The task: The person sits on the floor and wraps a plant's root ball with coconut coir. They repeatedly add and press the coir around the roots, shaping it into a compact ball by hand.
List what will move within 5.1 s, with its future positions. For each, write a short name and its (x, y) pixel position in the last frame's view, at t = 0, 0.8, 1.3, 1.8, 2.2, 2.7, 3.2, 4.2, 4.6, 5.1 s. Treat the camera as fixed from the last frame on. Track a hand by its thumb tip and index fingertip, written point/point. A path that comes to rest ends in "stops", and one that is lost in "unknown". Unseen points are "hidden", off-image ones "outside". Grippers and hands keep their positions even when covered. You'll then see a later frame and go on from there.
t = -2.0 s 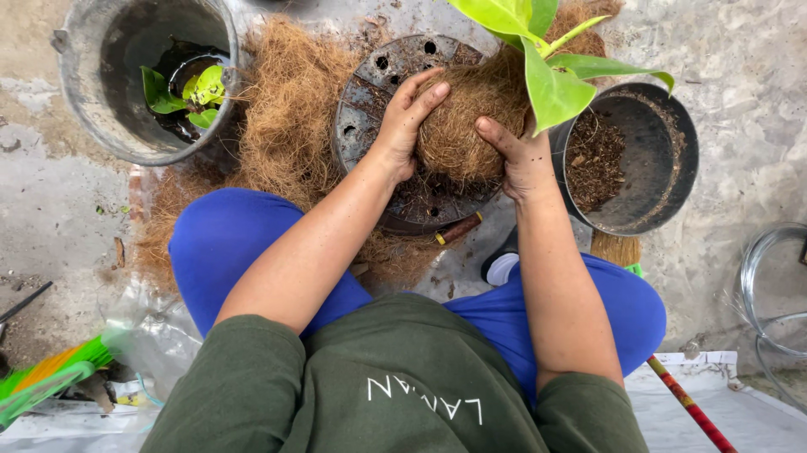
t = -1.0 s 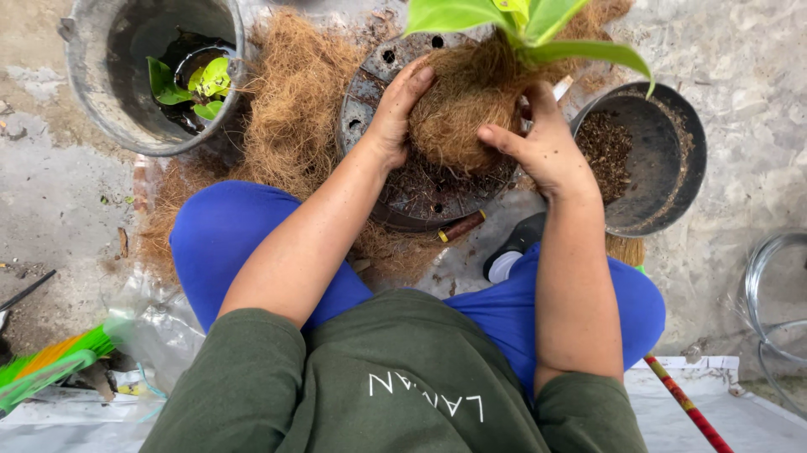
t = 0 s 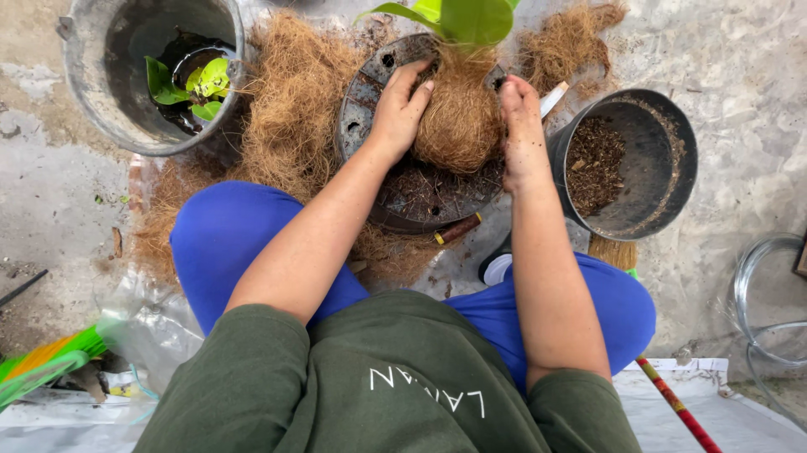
green leafy plant with coir-wrapped root ball: (459, 107) (458, 112) (456, 87) (453, 101) (454, 102) (432, 118) (419, 118) (430, 117) (449, 105) (487, 115)
left hand: (435, 79)/(431, 55) (459, 87)/(446, 83) (453, 68)/(428, 61) (453, 84)/(429, 65) (455, 87)/(441, 63) (438, 102)/(411, 75) (440, 105)/(425, 87) (450, 90)/(418, 49) (386, 45)/(388, 36) (418, 67)/(453, 69)
right hand: (509, 91)/(509, 75) (508, 90)/(503, 75) (454, 91)/(498, 54) (518, 81)/(509, 56) (539, 77)/(499, 58) (488, 107)/(479, 98) (455, 103)/(468, 73) (429, 152)/(459, 80) (465, 110)/(487, 72) (532, 143)/(537, 66)

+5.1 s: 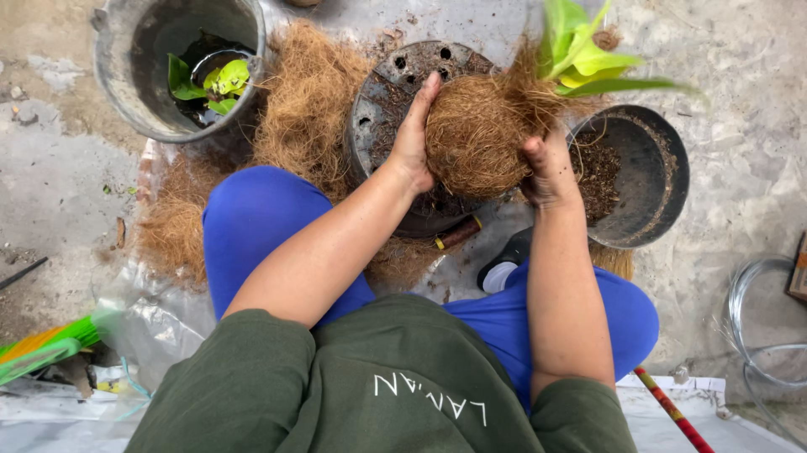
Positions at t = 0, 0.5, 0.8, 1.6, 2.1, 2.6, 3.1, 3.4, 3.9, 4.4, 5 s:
green leafy plant with coir-wrapped root ball: (489, 123) (489, 119) (480, 117) (483, 114) (479, 118) (483, 114) (477, 108) (483, 111) (489, 128) (476, 143) (490, 144)
left hand: (427, 74)/(459, 81) (433, 66)/(462, 72) (445, 70)/(458, 68) (467, 104)/(458, 67) (470, 120)/(451, 78) (468, 97)/(454, 76) (457, 99)/(441, 55) (465, 115)/(456, 77) (465, 130)/(462, 88) (458, 106)/(475, 105) (467, 105)/(478, 87)
right hand: (533, 148)/(537, 82) (519, 123)/(536, 86) (471, 150)/(508, 90) (492, 125)/(521, 84) (482, 126)/(513, 82) (463, 148)/(507, 91) (511, 104)/(532, 73) (532, 111)/(539, 86) (571, 102)/(537, 81) (503, 150)/(517, 94) (521, 125)/(504, 111)

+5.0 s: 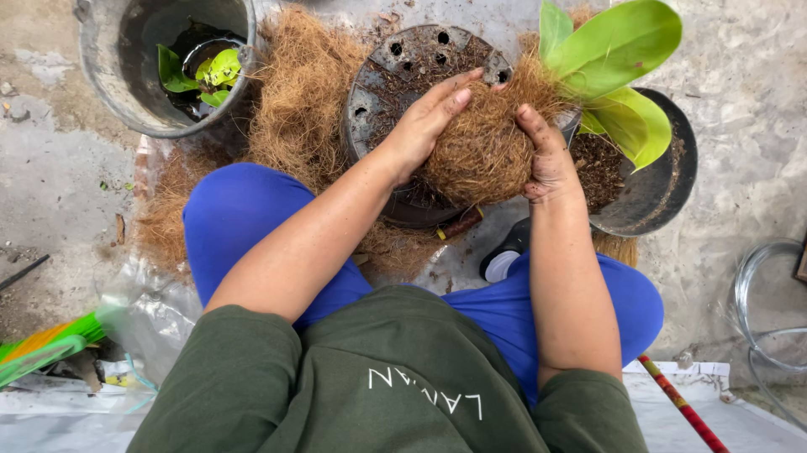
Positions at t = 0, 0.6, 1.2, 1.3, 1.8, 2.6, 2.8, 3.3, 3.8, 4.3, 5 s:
green leafy plant with coir-wrapped root ball: (492, 131) (484, 146) (494, 134) (496, 129) (476, 110) (463, 99) (455, 97) (456, 95) (455, 97) (445, 89) (408, 103)
left hand: (467, 90)/(479, 71) (480, 103)/(479, 94) (499, 121)/(479, 56) (493, 113)/(480, 54) (440, 78)/(445, 54) (448, 55)/(466, 41) (436, 51)/(455, 40) (457, 59)/(457, 35) (458, 85)/(443, 48) (445, 73)/(435, 47) (417, 72)/(410, 55)
right hand: (523, 110)/(506, 96) (499, 125)/(488, 112) (502, 95)/(499, 95) (499, 90)/(495, 90) (492, 85)/(484, 84) (433, 137)/(477, 82) (430, 124)/(487, 76) (423, 137)/(499, 56) (426, 132)/(492, 48) (411, 126)/(478, 47) (385, 153)/(436, 64)

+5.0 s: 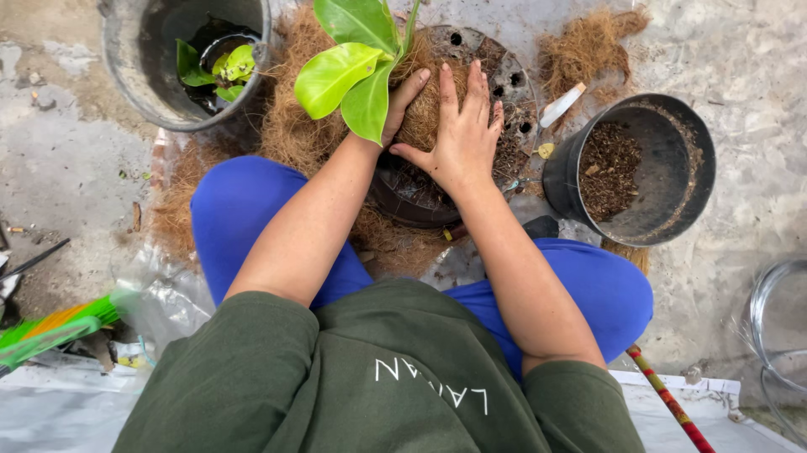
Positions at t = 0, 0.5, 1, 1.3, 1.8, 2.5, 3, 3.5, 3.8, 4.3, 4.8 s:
green leafy plant with coir-wrapped root ball: (419, 103) (416, 101) (418, 110) (423, 112) (436, 99) (495, 104) (480, 83) (473, 116) (474, 146) (470, 129) (478, 141)
left hand: (429, 72)/(423, 55) (427, 84)/(420, 64) (420, 87)/(420, 71) (436, 75)/(426, 55) (433, 68)/(446, 47) (529, 101)/(513, 52) (493, 92)/(476, 52) (413, 75)/(453, 64) (417, 104)/(458, 107) (485, 114)/(487, 73) (508, 122)/(500, 81)
right hand: (395, 152)/(449, 66) (408, 147)/(443, 62) (400, 150)/(455, 65) (432, 116)/(469, 52) (524, 78)/(503, 66) (559, 99)/(561, 69) (518, 111)/(535, 77) (550, 89)/(517, 59) (515, 114)/(515, 88) (537, 104)/(525, 70) (525, 114)/(520, 92)

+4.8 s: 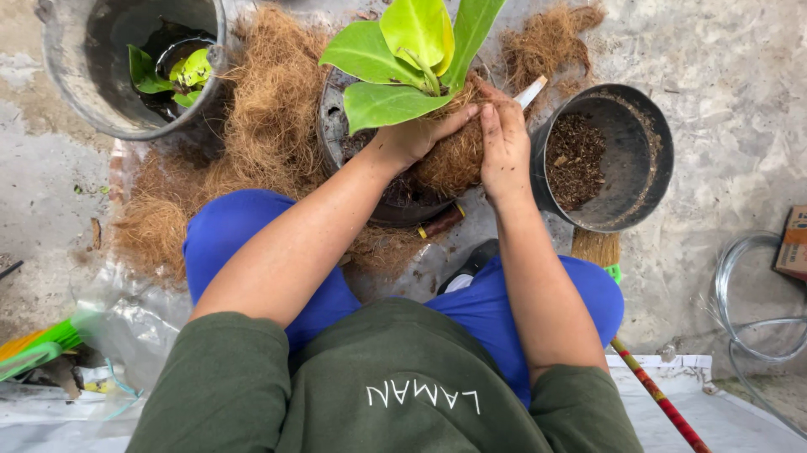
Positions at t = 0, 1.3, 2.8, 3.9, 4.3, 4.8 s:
green leafy plant with coir-wrapped root ball: (446, 136) (414, 124) (400, 75) (402, 148) (401, 123) (391, 84)
left hand: (474, 116)/(464, 76) (450, 119)/(446, 86) (383, 36)/(389, 22) (419, 145)/(431, 121) (418, 103)/(419, 81) (361, 49)/(376, 34)
right hand: (490, 108)/(484, 86) (403, 164)/(458, 85) (429, 149)/(434, 123) (553, 98)/(558, 111) (544, 108)/(551, 120) (537, 116)/(541, 123)

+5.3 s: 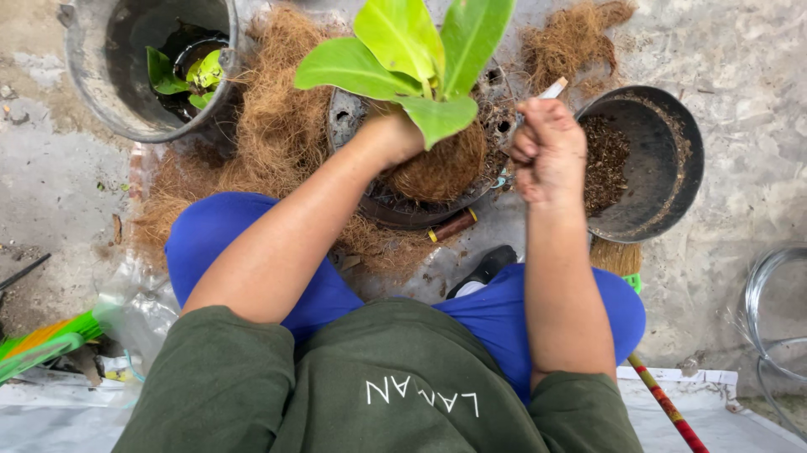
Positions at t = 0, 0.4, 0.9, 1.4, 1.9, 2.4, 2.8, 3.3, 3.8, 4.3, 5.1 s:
green leafy plant with coir-wrapped root ball: (436, 146) (429, 142) (447, 132) (447, 137) (439, 118) (438, 106) (428, 145) (432, 158) (440, 151) (446, 107) (441, 153)
left hand: (463, 113)/(453, 104) (464, 111)/(440, 101) (465, 111)/(451, 88) (465, 126)/(443, 92) (441, 88)/(425, 71) (428, 77)/(454, 51) (445, 142)/(463, 104) (452, 155)/(453, 118) (473, 131)/(471, 105) (433, 54)/(432, 51) (465, 137)/(462, 98)
right hand: (531, 103)/(535, 115) (462, 137)/(462, 137) (426, 185)/(438, 136) (399, 196)/(435, 135) (386, 215)/(403, 156) (473, 167)/(463, 160) (514, 135)/(516, 153) (472, 119)/(483, 129) (502, 118)/(494, 137) (404, 189)/(398, 202) (502, 126)/(498, 120)

